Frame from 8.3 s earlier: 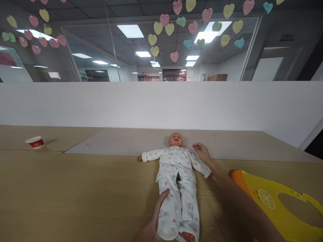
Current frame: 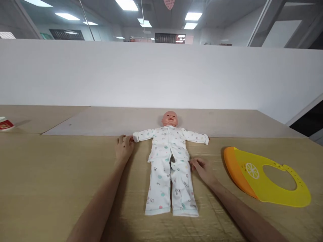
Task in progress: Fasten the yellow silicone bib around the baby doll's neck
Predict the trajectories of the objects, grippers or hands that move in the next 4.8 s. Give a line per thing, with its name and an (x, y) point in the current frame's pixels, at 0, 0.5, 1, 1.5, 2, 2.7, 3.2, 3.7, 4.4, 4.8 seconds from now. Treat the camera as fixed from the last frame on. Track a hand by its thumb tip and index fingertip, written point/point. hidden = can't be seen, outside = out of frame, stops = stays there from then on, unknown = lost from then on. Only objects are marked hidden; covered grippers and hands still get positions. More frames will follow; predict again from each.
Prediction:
left hand: (130, 142)/(131, 137) (128, 142)/(127, 139) (131, 144)/(129, 139) (133, 145)/(136, 142) unknown
right hand: (192, 159)/(193, 168) (195, 146)/(195, 152) (191, 153)/(190, 155) stops

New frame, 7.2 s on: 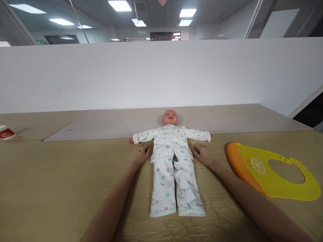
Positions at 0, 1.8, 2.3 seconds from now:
right hand: (194, 150)/(194, 152) (299, 160)/(305, 162) outside

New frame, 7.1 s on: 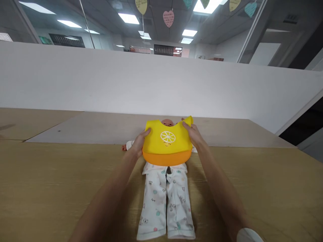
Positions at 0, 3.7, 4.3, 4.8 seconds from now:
baby doll in white pajamas: (167, 167) (166, 176) stops
yellow silicone bib with orange pocket: (168, 141) (166, 153) stops
right hand: (182, 123)/(179, 123) (168, 129)/(166, 129) stops

